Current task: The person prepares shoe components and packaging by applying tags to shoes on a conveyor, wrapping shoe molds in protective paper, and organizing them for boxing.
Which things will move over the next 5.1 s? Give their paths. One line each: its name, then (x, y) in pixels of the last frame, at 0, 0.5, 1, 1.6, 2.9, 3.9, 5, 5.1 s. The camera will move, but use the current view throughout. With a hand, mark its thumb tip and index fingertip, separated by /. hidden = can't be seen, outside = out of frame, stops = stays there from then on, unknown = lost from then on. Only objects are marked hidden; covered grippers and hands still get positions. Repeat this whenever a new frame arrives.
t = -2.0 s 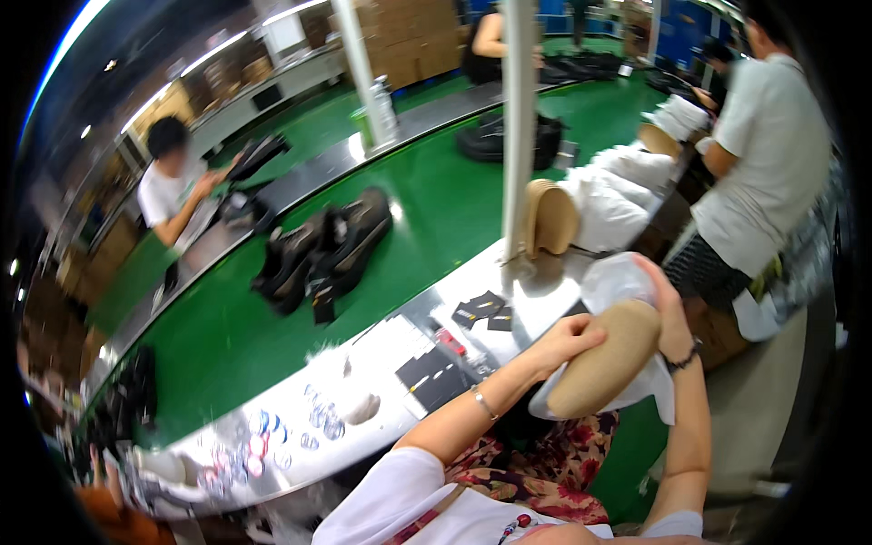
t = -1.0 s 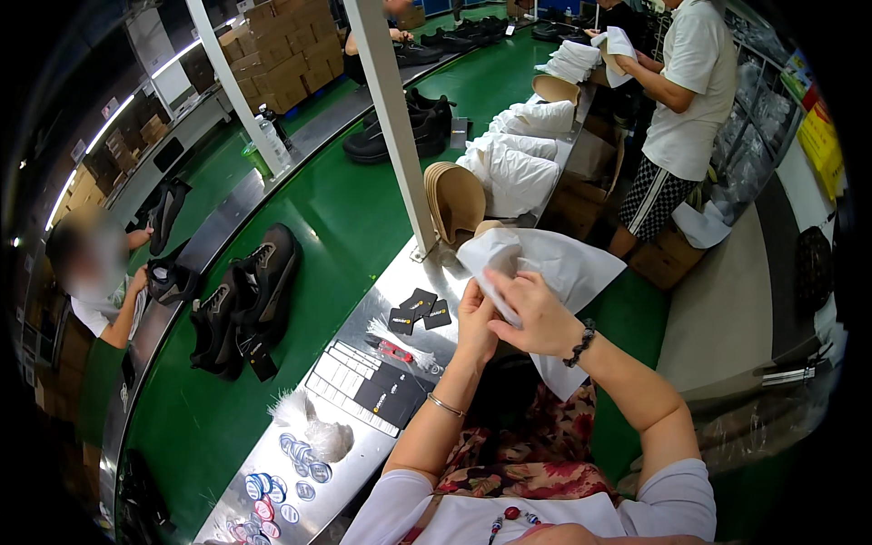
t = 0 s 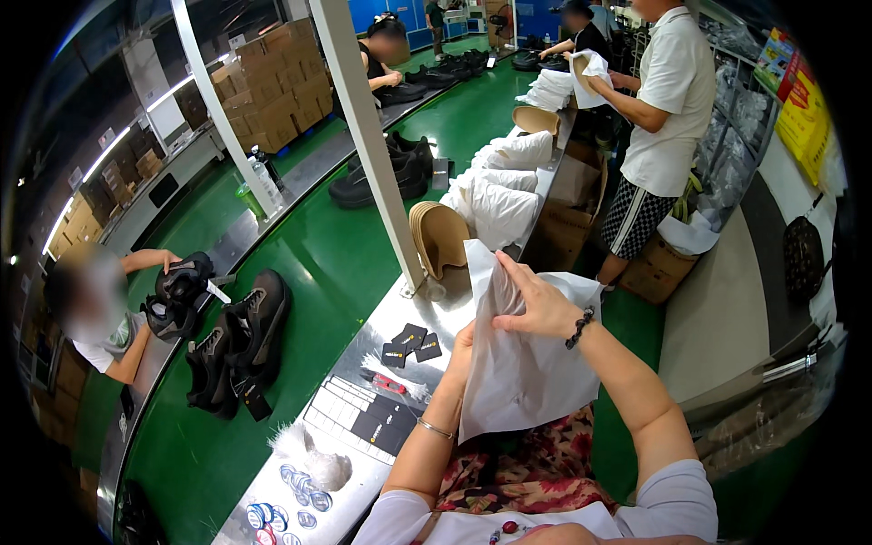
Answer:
white wrapping paper sheet: (525, 354) (516, 348) (534, 282) (479, 319) (492, 333) (496, 333) (485, 317) (485, 320)
left hand: (500, 332)/(505, 315) (473, 304)/(476, 287) (460, 295)/(468, 272) (438, 309)/(464, 279) (495, 312)/(480, 286) (484, 321)/(464, 287) (453, 331)/(474, 298) (437, 327)/(472, 295)
right hand: (498, 326)/(503, 256) (512, 299)/(535, 221) (463, 301)/(488, 237) (517, 293)/(504, 283) (506, 350)/(494, 343) (515, 327)/(503, 326) (523, 295)/(509, 297) (516, 299)/(503, 301)

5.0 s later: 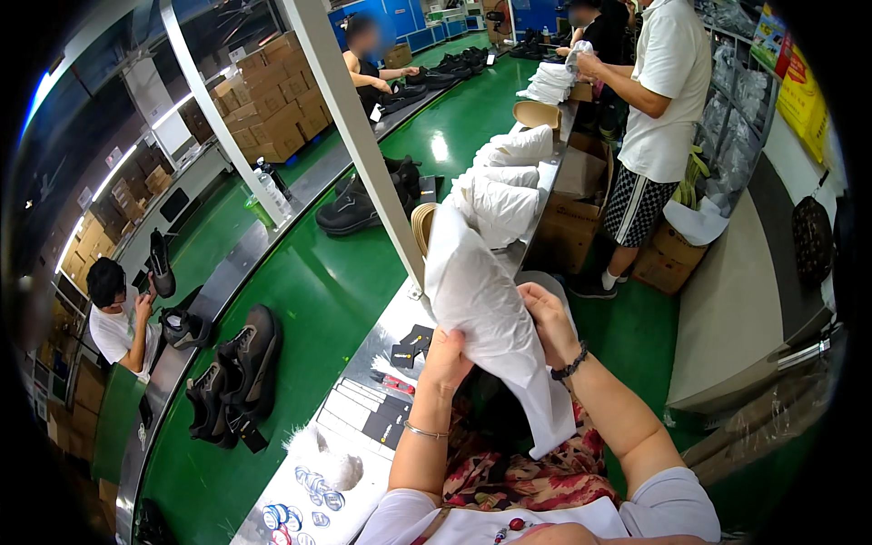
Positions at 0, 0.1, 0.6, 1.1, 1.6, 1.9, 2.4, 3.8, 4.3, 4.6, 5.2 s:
white wrapping paper sheet: (488, 316) (487, 319) (498, 315) (474, 307) (460, 299) (454, 298) (447, 294) (465, 298) (527, 281) (529, 315) (544, 197)
left hand: (454, 331)/(477, 297) (439, 327)/(475, 295) (449, 320)/(487, 295) (435, 312)/(458, 286) (423, 305)/(455, 276) (421, 315)/(457, 282) (449, 332)/(466, 290) (461, 321)/(479, 291) (461, 304)/(428, 279) (462, 269)/(488, 279) (494, 163)/(478, 165)
right hand: (525, 292)/(511, 295) (518, 297)/(505, 299) (520, 294)/(512, 297) (532, 330)/(517, 282) (519, 337)/(525, 280) (513, 335)/(517, 280) (523, 311)/(514, 292) (562, 309)/(549, 280) (547, 329)/(588, 284) (554, 344)/(579, 288) (561, 203)/(579, 188)

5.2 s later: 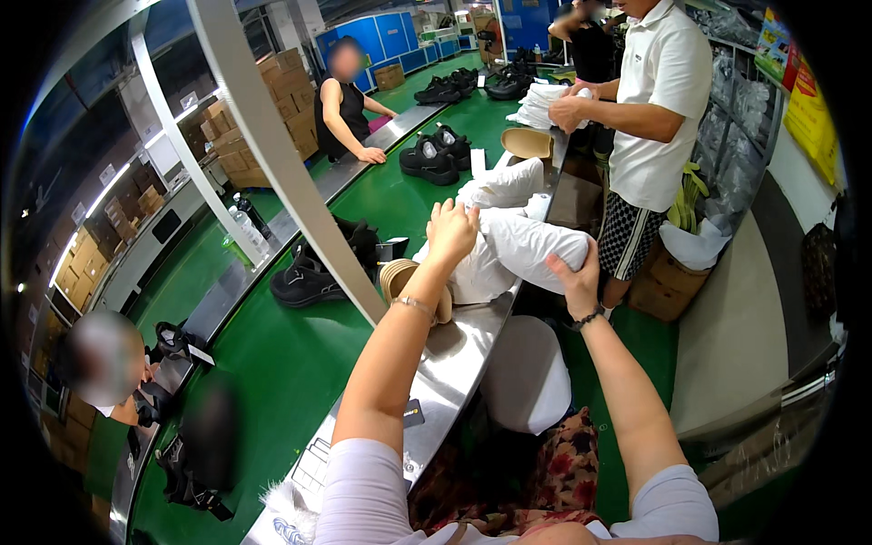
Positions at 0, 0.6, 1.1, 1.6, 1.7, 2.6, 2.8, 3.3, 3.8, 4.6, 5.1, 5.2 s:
white wrapping paper sheet: (531, 248) (478, 243) stops
brown cardboard shoe mold: (423, 292) (423, 292) (423, 292) (423, 292) (423, 292) (427, 311) (424, 312) (430, 315) (436, 312) (521, 421) (502, 446) (500, 444)
left hand: (475, 208)/(458, 209) (444, 210)/(432, 222) (447, 219)/(438, 227) (409, 276)/(397, 251) (400, 290)/(391, 260) (424, 276)/(428, 264) (423, 276)/(428, 267) (426, 279)/(426, 265) (425, 277)/(424, 261) (489, 398)/(514, 402) (474, 426)/(490, 430) (474, 424)/(491, 428)
right hand: (551, 257)/(572, 236) (479, 262)/(510, 226) (481, 273)/(515, 236) (517, 257)/(544, 224) (502, 270)/(505, 252) (437, 282)/(433, 276) (432, 286)/(430, 279) (441, 293)/(436, 286) (449, 309)/(443, 302) (555, 349)/(547, 339) (508, 393)/(512, 373) (509, 393)/(511, 374)

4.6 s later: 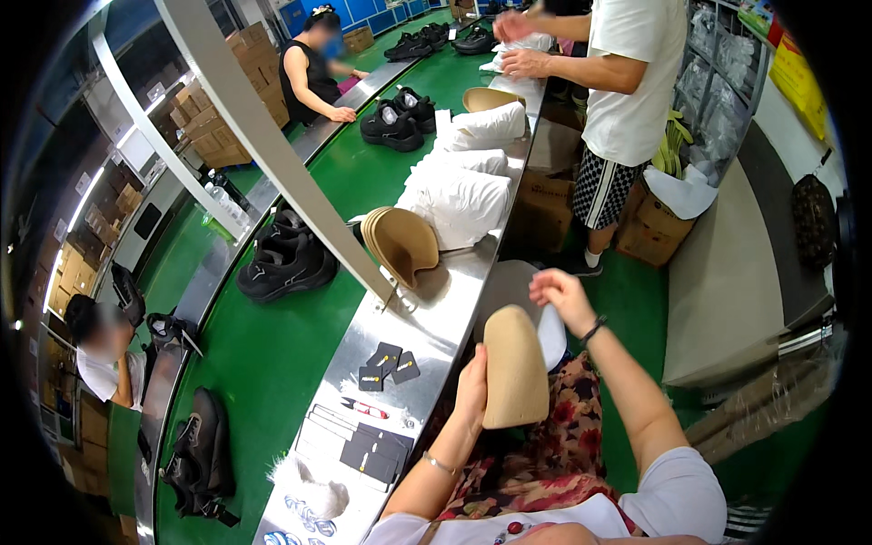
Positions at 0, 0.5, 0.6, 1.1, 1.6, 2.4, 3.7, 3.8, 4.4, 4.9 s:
brown cardboard shoe mold: (515, 368) (499, 397) (497, 394) (498, 393) (500, 396) (494, 372) hidden hidden hidden hidden
white wrapping paper sheet: (518, 289) (518, 289) (518, 289) (518, 289) (516, 292) (516, 289) (477, 418) (480, 420) (500, 458) (517, 479)
left hand: (480, 347)/(506, 349) (468, 378)/(485, 381) (468, 376)/(485, 379) (470, 373)/(485, 375) (473, 375)/(487, 376) (473, 362)/(470, 360) (488, 355)/(490, 338) (486, 355)/(490, 338) (488, 360)/(500, 348) (500, 375)/(504, 357)
right hand: (542, 291)/(533, 281) (499, 342)/(501, 321) (500, 342)/(500, 322) (499, 325)/(497, 313) (526, 312)/(525, 309) (578, 312)/(575, 307) (494, 327)/(500, 304) (493, 330)/(500, 304) (493, 369)/(500, 291) (496, 374)/(502, 300)

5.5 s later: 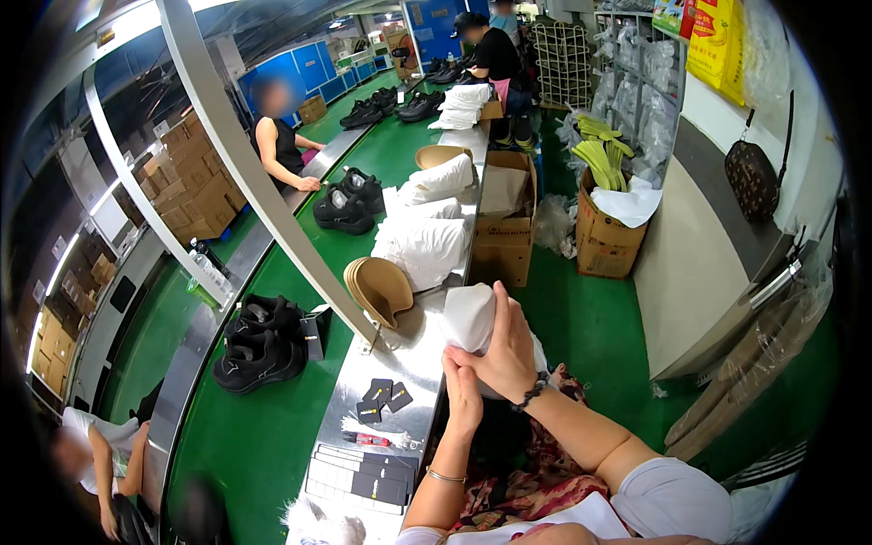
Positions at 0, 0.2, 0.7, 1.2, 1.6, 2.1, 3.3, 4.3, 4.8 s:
white wrapping paper sheet: (474, 324) (461, 352) (469, 374) (458, 382) (458, 381) (419, 361) (415, 362) (421, 368) (480, 339)
left hand: (469, 361)/(457, 340) (455, 365)/(450, 349) (424, 378)/(452, 351) (403, 381)/(433, 351) (410, 377)/(433, 354) (404, 372)/(428, 346) (427, 387)/(446, 346) (438, 387)/(443, 360) (443, 377)/(397, 358)
right hand: (455, 349)/(498, 285) (481, 346)/(476, 312) (493, 343)/(481, 343) (471, 348)/(466, 352) (479, 343)/(473, 328) (478, 384)/(491, 338) (500, 367)/(476, 341) (503, 398)/(503, 333) (514, 381)/(537, 336)

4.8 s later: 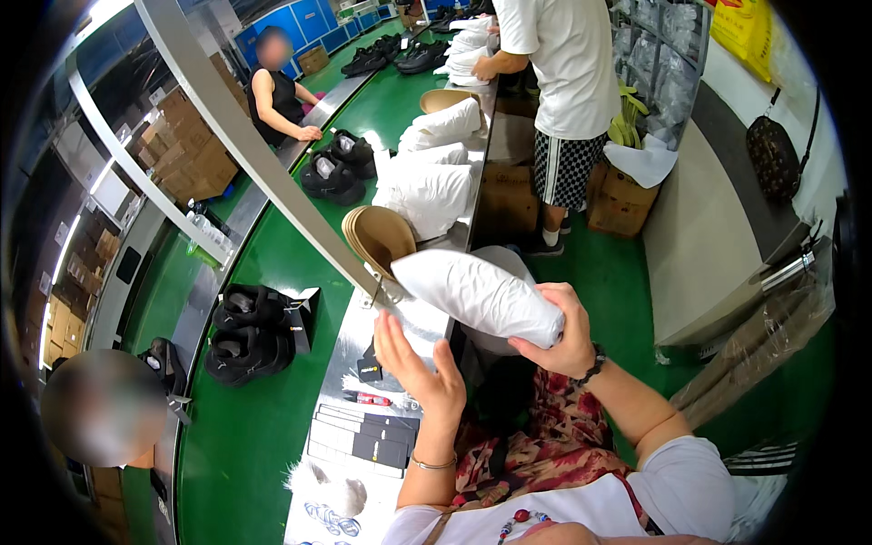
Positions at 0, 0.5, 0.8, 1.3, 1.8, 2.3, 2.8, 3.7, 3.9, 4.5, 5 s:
white wrapping paper sheet: (480, 296) (491, 349) (483, 352) (482, 337) (493, 180) (430, 180) (431, 184) (510, 232) (487, 212) (485, 222) (458, 217)
stack of paper-wrapped shoe molds: (422, 204) (422, 204) (422, 204) (422, 204) (422, 204) (422, 204) (422, 204) (461, 213) (493, 230) (484, 232) (471, 229)
left hand: (439, 337)/(390, 316) (417, 318)/(437, 307) (418, 317)/(442, 302) (403, 305)/(448, 285) (398, 219)/(400, 219) (389, 155)/(382, 179) (392, 164)/(378, 175) (458, 477)/(694, 409) (477, 444)/(672, 386) (490, 246)/(453, 206) (462, 236)/(451, 225)
right hand: (515, 342)/(541, 295) (513, 385)/(538, 326) (500, 383)/(526, 334) (508, 365)/(518, 329) (508, 205)/(530, 170) (444, 192)/(460, 153) (437, 205)/(456, 161) (544, 209)/(543, 211) (503, 223)/(501, 222) (498, 232)/(494, 234) (487, 258)/(494, 228)

